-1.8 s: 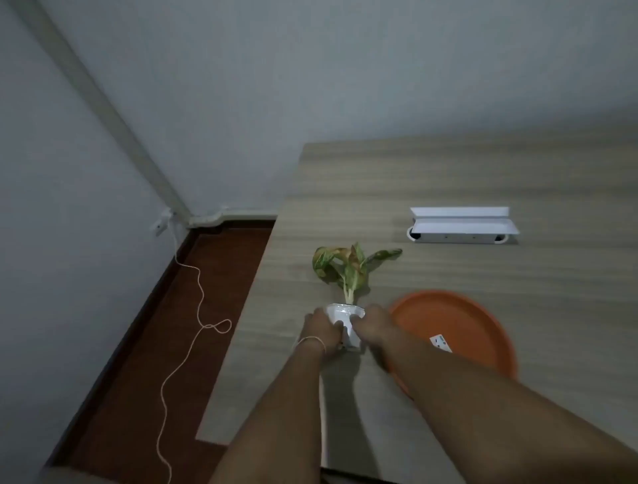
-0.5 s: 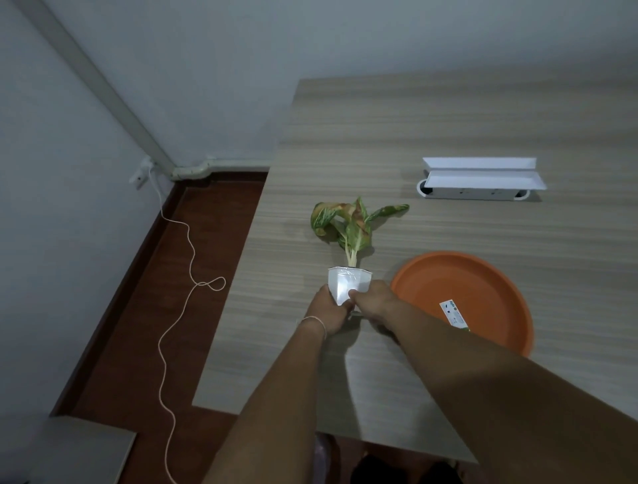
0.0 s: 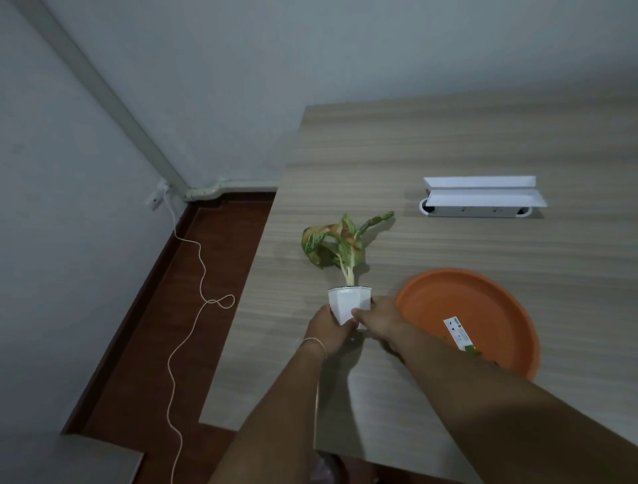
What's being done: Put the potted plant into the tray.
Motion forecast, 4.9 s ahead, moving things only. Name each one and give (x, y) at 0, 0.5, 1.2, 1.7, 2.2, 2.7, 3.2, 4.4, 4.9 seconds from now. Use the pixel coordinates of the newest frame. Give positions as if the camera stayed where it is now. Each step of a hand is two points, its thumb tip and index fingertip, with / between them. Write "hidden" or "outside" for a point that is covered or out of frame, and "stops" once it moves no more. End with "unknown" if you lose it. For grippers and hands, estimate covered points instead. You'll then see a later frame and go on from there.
potted plant in white pot: (349, 280) (400, 248) (448, 264) (450, 271) (449, 278) stops
bunch of withered leaves: hidden (435, 361) (435, 361) (435, 361) (435, 361) (435, 361) (427, 360) (422, 326) (386, 323)
left hand: (360, 318)/(349, 313) (415, 295)/(397, 280) (456, 307)/(454, 292) (454, 313)/(454, 298) (458, 326)/(441, 308) (440, 372)/(432, 340) (433, 358)/(429, 350) (451, 355)/(451, 350) (411, 369)/(404, 362)
right hand: (353, 312)/(357, 308) (407, 292)/(412, 277) (467, 310)/(473, 283) (461, 315)/(474, 284) (469, 332)/(472, 301) (457, 384)/(461, 350) (472, 366)/(465, 359) (506, 348)/(492, 340) (472, 362)/(459, 359)

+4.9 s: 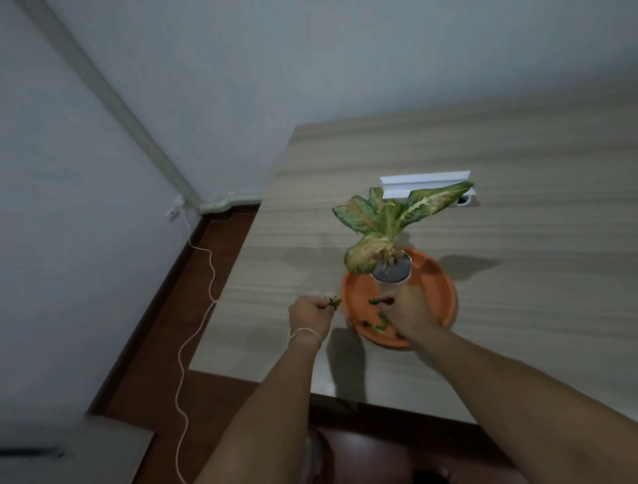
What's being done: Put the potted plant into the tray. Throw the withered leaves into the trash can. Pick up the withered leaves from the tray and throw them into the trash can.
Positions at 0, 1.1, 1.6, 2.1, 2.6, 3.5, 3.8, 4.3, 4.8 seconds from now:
bunch of withered leaves: (353, 302) (242, 409) (258, 416) (284, 443) stops
left hand: (334, 309)/(331, 306) (169, 474)/(168, 468) (170, 468)/(172, 460) (169, 466)/(173, 459) (169, 468)/(174, 459) (229, 389)/(235, 385) (245, 378)/(251, 376) (326, 320)/(331, 325) (381, 320)/(379, 302)
right hand: (382, 305)/(374, 304) (185, 445)/(181, 449) (190, 446)/(190, 447) (207, 434)/(211, 429) (219, 427)/(221, 422) (291, 374)/(304, 374) (314, 368)/(312, 373) (384, 315)/(389, 326) (404, 326)/(407, 322)

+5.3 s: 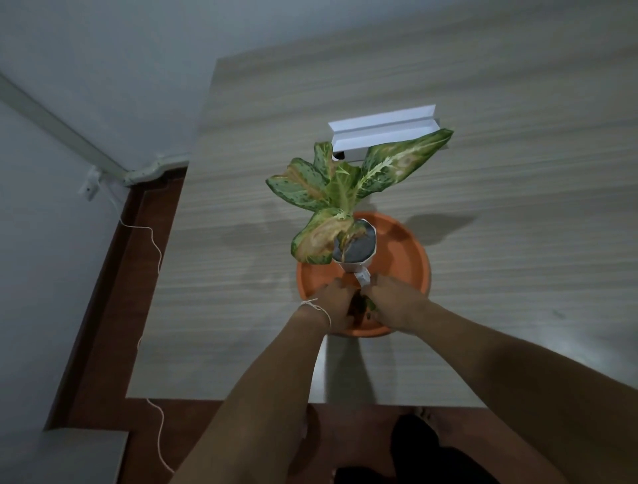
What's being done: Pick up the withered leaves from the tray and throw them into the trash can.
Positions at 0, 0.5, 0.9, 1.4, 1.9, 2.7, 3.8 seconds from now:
bunch of withered leaves: (361, 302) (360, 301) (363, 290) (334, 289) (201, 367) outside outside
left hand: (354, 319)/(358, 296) (356, 314)/(356, 316) (348, 297)/(353, 299) (320, 303)/(322, 300) (185, 390)/(188, 386) outside outside
right hand: (375, 310)/(366, 292) (368, 300)/(368, 303) (367, 287)/(365, 288) (344, 290)/(344, 290) (220, 363)/(212, 369) outside (174, 456)/(178, 462)

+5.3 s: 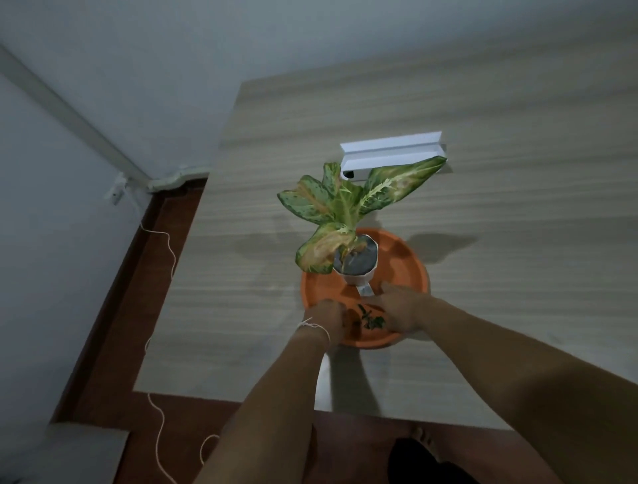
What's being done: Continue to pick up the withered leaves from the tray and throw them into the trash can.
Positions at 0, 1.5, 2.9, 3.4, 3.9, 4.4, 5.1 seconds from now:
bunch of withered leaves: (372, 319) (355, 298) (252, 437) stops
left hand: (351, 325)/(347, 324) (297, 327)/(299, 324) outside (202, 392)/(208, 384) (347, 325)/(348, 320) (355, 331)/(352, 330) (353, 324)/(347, 326)
right hand: (383, 325)/(357, 297) (352, 304)/(344, 306) (134, 477)/(140, 472) (261, 364)/(268, 367) (392, 336)/(397, 336) (372, 328)/(364, 320) (367, 318)/(368, 323)

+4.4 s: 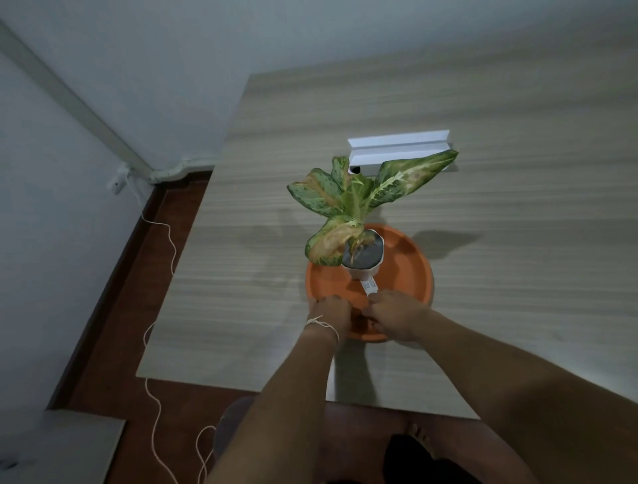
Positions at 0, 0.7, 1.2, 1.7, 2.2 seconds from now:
small withered leaf scraps: (363, 318) (364, 310) (310, 313) (177, 446) hidden
left hand: (359, 323)/(356, 322) (357, 317)/(351, 319) (244, 338)/(249, 335) outside/(133, 479) outside
right hand: (376, 321)/(367, 313) (370, 312)/(372, 316) (311, 316)/(308, 318) (162, 464)/(169, 464) (141, 477)/(144, 471)

